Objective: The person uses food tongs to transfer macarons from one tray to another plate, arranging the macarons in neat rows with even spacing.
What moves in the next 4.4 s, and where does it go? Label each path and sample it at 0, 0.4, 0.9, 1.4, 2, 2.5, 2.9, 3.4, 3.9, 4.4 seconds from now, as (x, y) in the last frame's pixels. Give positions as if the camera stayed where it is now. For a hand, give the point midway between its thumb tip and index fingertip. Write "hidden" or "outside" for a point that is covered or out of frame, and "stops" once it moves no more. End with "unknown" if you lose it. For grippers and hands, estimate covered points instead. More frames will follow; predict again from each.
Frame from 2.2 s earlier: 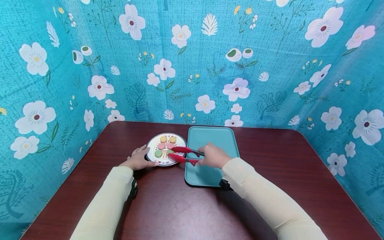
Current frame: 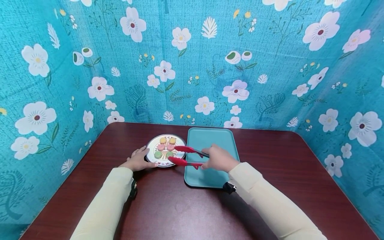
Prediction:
red-tipped metal tongs: (192, 158) (196, 156) (200, 154) (207, 152) (219, 151) (228, 150) (235, 149) (243, 148) (248, 148) (253, 148)
right hand: (204, 161) (208, 160) (214, 159) (221, 158) (233, 157) (241, 158) (248, 157) (253, 158) (258, 157) (262, 157)

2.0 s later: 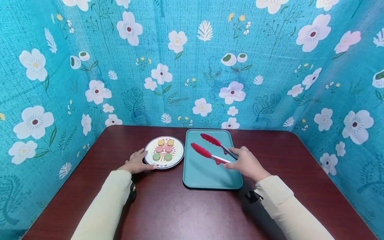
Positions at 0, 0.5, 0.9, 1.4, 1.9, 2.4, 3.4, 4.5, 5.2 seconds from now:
red-tipped metal tongs: (217, 152) (225, 151) (233, 150) (240, 149) (245, 148) (250, 148) (258, 148) (264, 148) (266, 149)
right hand: (230, 157) (238, 158) (245, 157) (250, 158) (255, 157) (258, 157) (266, 158) (273, 159) (276, 160)

